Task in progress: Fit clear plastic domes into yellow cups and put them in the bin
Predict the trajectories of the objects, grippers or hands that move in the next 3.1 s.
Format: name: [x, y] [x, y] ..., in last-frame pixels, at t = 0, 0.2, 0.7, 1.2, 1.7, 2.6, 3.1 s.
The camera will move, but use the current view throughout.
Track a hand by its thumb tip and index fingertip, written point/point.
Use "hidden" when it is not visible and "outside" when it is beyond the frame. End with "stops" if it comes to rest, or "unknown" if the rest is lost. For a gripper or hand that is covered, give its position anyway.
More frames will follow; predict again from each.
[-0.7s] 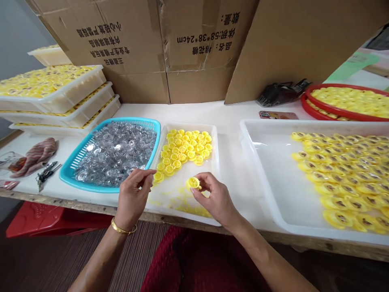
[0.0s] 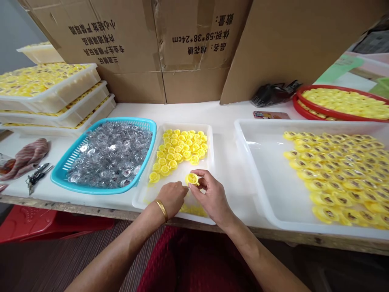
yellow plastic cup: [192, 178] [192, 179] [193, 178] [195, 176] [193, 178] [186, 184] [187, 181]
left hand: [180, 196]/[183, 199] [182, 199]/[185, 200] [187, 207]/[187, 209] [194, 207]/[197, 204] [186, 181]/[187, 184] [190, 180]/[190, 182] [131, 164]/[133, 161]

